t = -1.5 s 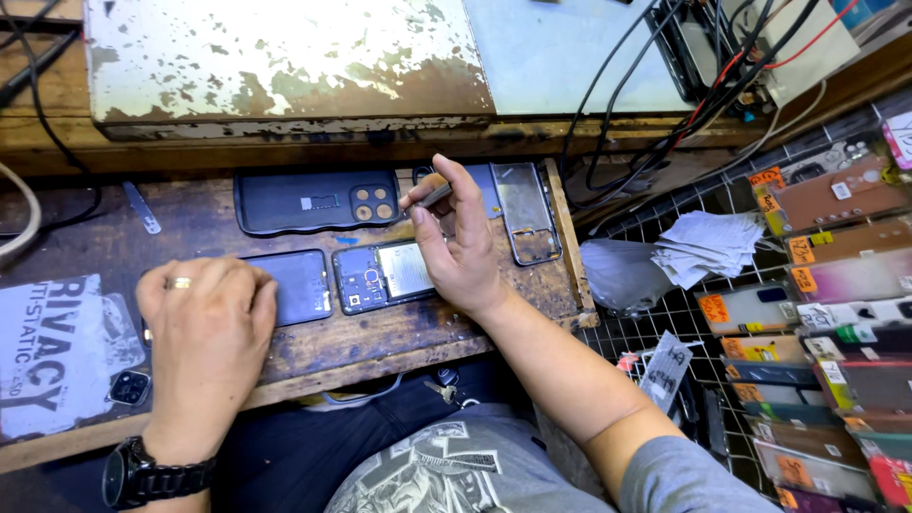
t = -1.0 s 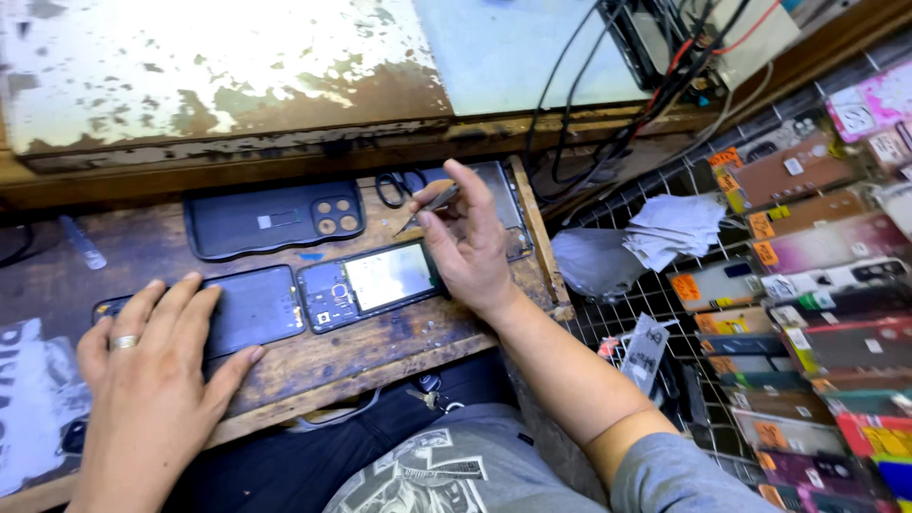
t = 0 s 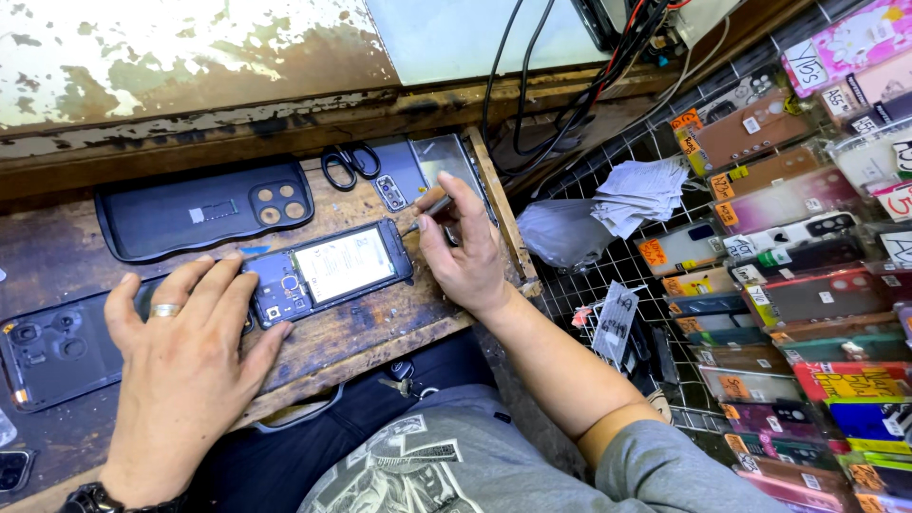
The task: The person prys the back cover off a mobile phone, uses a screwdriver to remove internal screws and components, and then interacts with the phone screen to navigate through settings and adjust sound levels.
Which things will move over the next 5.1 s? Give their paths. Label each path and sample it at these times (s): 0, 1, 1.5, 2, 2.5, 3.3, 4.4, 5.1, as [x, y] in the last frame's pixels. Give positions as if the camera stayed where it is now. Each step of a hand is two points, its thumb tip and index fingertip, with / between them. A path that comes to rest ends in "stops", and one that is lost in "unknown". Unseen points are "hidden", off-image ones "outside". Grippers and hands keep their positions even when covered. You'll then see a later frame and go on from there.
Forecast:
small gray precision screwdriver: [432, 212] [425, 214] [425, 224] [409, 209] [407, 215] [406, 210] [418, 213] hidden
left hand: [281, 328]/[247, 277] [285, 327]/[255, 286] [293, 330]/[251, 298] [284, 328]/[241, 301] [285, 329]/[243, 302] [286, 330]/[242, 310] [286, 331]/[248, 298] [362, 304]/[351, 270]
right hand: [422, 223]/[442, 175] [409, 216]/[415, 178] [413, 222]/[415, 191] [399, 221]/[398, 181] [401, 222]/[399, 180] [404, 223]/[402, 181] [412, 230]/[426, 181] [391, 243]/[372, 218]

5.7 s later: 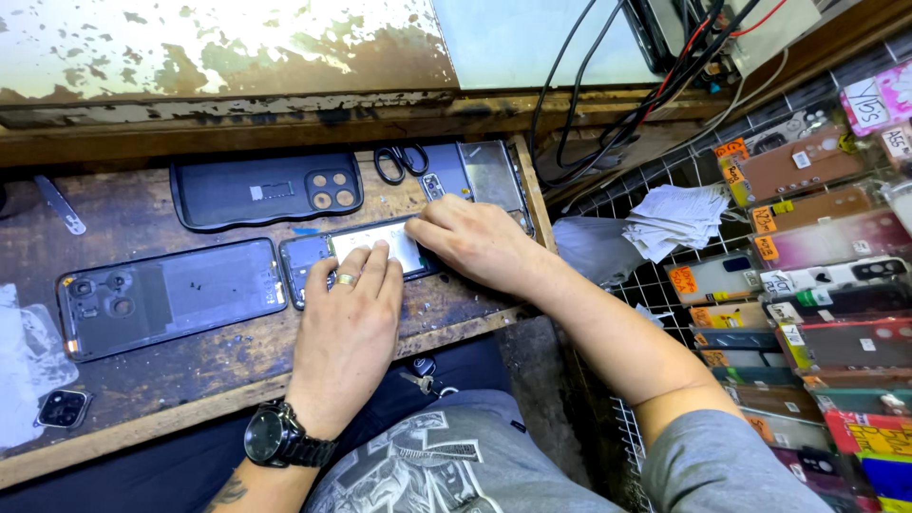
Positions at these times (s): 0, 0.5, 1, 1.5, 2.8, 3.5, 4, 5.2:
black smartphone with its back removed: [362, 258] [361, 261] [380, 237] [358, 257] [357, 212] [356, 221] [359, 221] [353, 211]
small gray precision screwdriver: hidden hidden hidden hidden [422, 220] [421, 217] [431, 229] [434, 250]
left hand: [389, 297]/[389, 259] [387, 305]/[386, 272] [396, 318]/[387, 317] [362, 300]/[357, 300] [406, 291]/[360, 206] [410, 291]/[338, 202] [414, 294]/[336, 203] [352, 254]/[318, 180]
right hand: [434, 247]/[414, 230] [398, 226]/[375, 199] [211, 281]/[172, 262] [404, 299]/[385, 239] [385, 217]/[379, 219] [385, 217]/[388, 222] [391, 221]/[397, 222] [404, 212]/[387, 193]

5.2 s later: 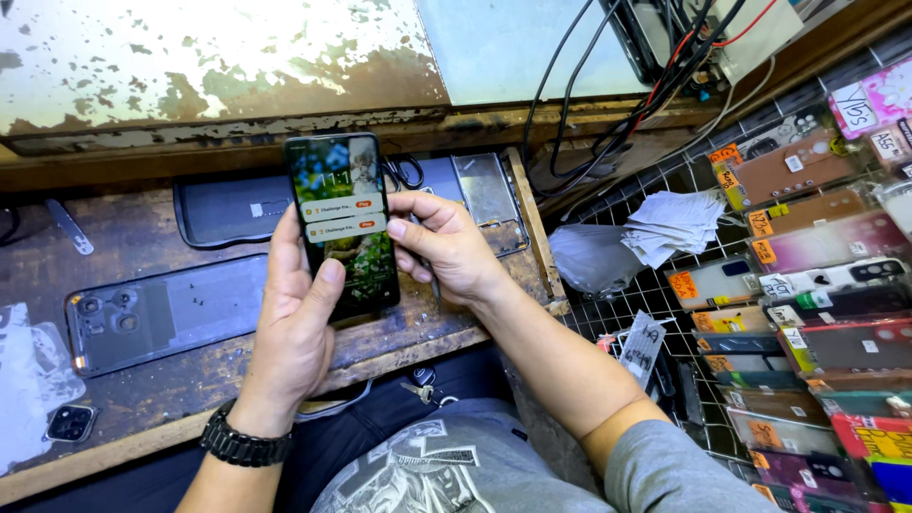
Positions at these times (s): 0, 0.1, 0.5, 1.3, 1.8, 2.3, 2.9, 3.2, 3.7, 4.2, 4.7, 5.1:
black smartphone with its back removed: [343, 224] [339, 218] [335, 219] [320, 214] [319, 212] [313, 215] [318, 209] [315, 210] [312, 210] [316, 211] [333, 216] [331, 215]
small gray precision screwdriver: [425, 259] [421, 253] [417, 259] [408, 274] [399, 280] [395, 285] [396, 285] [396, 283] [397, 284] [397, 283] [393, 261] [405, 270]
left hand: [342, 264]/[309, 195] [346, 262]/[303, 189] [334, 267]/[300, 189] [270, 255]/[308, 195] [263, 260]/[304, 196] [260, 264]/[295, 197] [270, 264]/[300, 199] [266, 264]/[298, 196] [264, 264]/[296, 196] [264, 264]/[299, 194] [292, 273]/[313, 201] [289, 271]/[315, 202]
right hand: [394, 223]/[378, 206] [388, 218]/[372, 199] [362, 256]/[365, 202] [382, 286]/[363, 263] [377, 302]/[350, 272] [373, 304]/[345, 278] [375, 304]/[348, 277] [373, 302]/[348, 274] [375, 302]/[350, 275] [376, 302]/[349, 275] [354, 289]/[331, 249] [370, 294]/[352, 258]

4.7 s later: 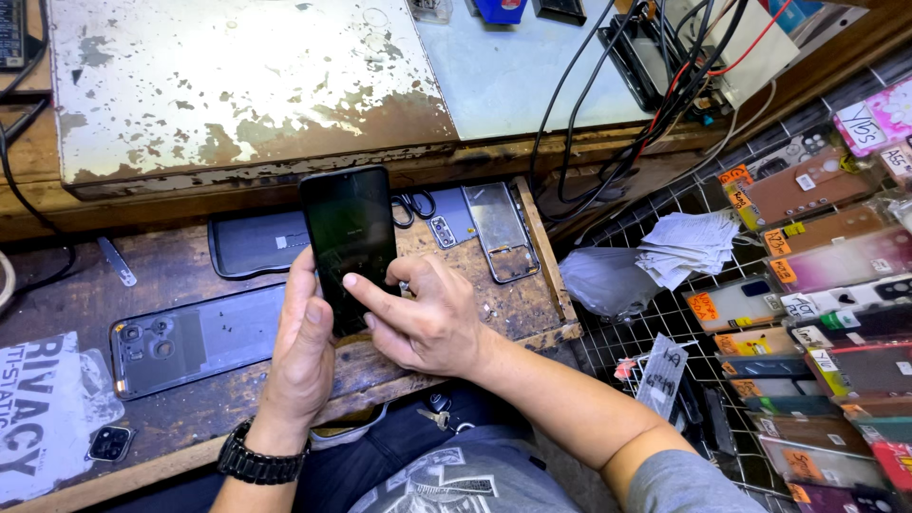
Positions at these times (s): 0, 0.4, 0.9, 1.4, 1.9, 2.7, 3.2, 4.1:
small gray precision screwdriver: [406, 289] [418, 297] [429, 300] [419, 305] [410, 304] [433, 298] [428, 302] [426, 275]
left hand: [313, 303]/[333, 235] [311, 301]/[335, 236] [293, 299]/[327, 233] [297, 298]/[329, 235] [302, 305]/[329, 235] [303, 303]/[334, 236] [288, 300]/[323, 230] [295, 297]/[325, 233]
right hand: [370, 316]/[349, 279] [386, 321]/[369, 288] [405, 319]/[383, 288] [396, 327]/[373, 300] [386, 331]/[363, 296] [411, 311]/[390, 284] [409, 319]/[387, 293] [397, 290]/[386, 253]

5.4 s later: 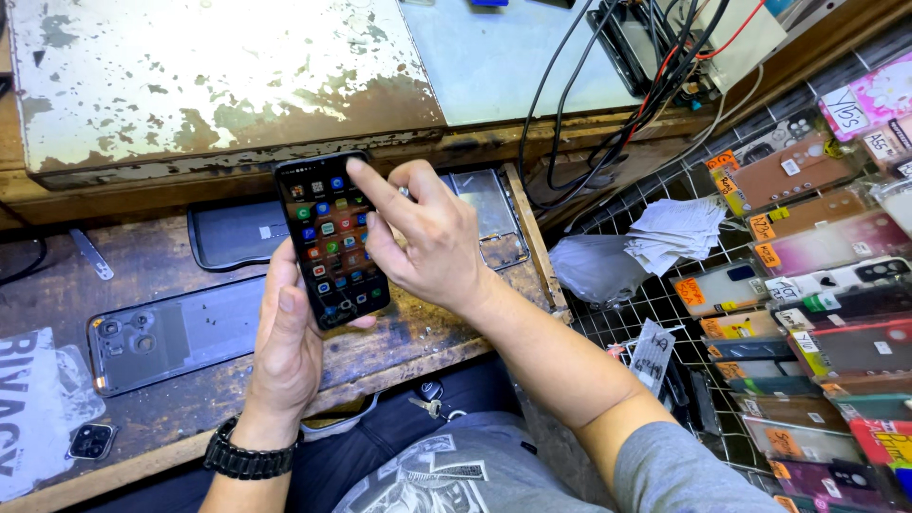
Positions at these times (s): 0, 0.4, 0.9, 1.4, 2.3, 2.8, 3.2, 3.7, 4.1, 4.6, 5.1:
black smartphone with its back removed: [333, 239] [326, 239] [323, 237] [322, 236] [329, 240] [325, 237] [322, 235] [318, 232] stops
small gray precision screwdriver: [403, 192] [426, 234] [419, 276] [415, 285] [408, 212] [423, 276] [417, 284] [415, 295] [413, 305] [392, 286] [394, 258]
left hand: [287, 288]/[321, 223] [279, 288]/[318, 223] [270, 289]/[313, 224] [269, 289]/[310, 221] [282, 288]/[318, 222] [272, 289]/[313, 224] [269, 289]/[311, 223] [267, 288]/[309, 221] [255, 292]/[303, 227] stops
right hand: [377, 219]/[357, 165] [401, 247]/[379, 217] [397, 289]/[377, 263] [396, 301]/[373, 274] [375, 235]/[358, 181] [393, 288]/[377, 258] [392, 297]/[374, 266] [395, 301]/[377, 280] [386, 319]/[366, 300] [371, 314]/[348, 286] [372, 284]/[348, 252]

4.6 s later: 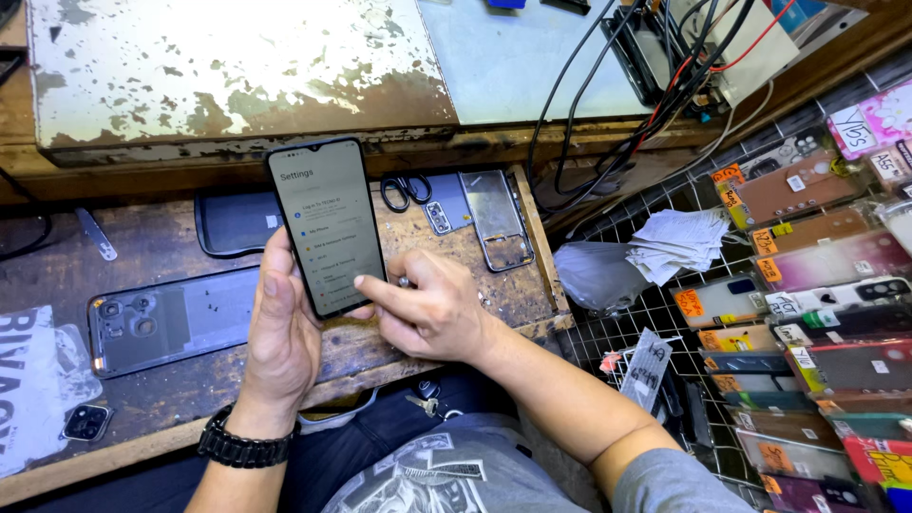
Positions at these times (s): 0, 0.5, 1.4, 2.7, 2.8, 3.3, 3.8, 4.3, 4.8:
small gray precision screwdriver: [403, 282] [407, 255] [410, 265] [431, 289] [432, 287] [429, 273] [407, 234] [394, 235] [417, 217]
right hand: [381, 310]/[359, 280] [383, 279]/[361, 246] [383, 283]/[364, 250] [409, 306]/[393, 281] [408, 301]/[393, 280] [401, 288]/[385, 257] [377, 260]/[358, 208] [367, 263]/[341, 211] [386, 239]/[370, 190]

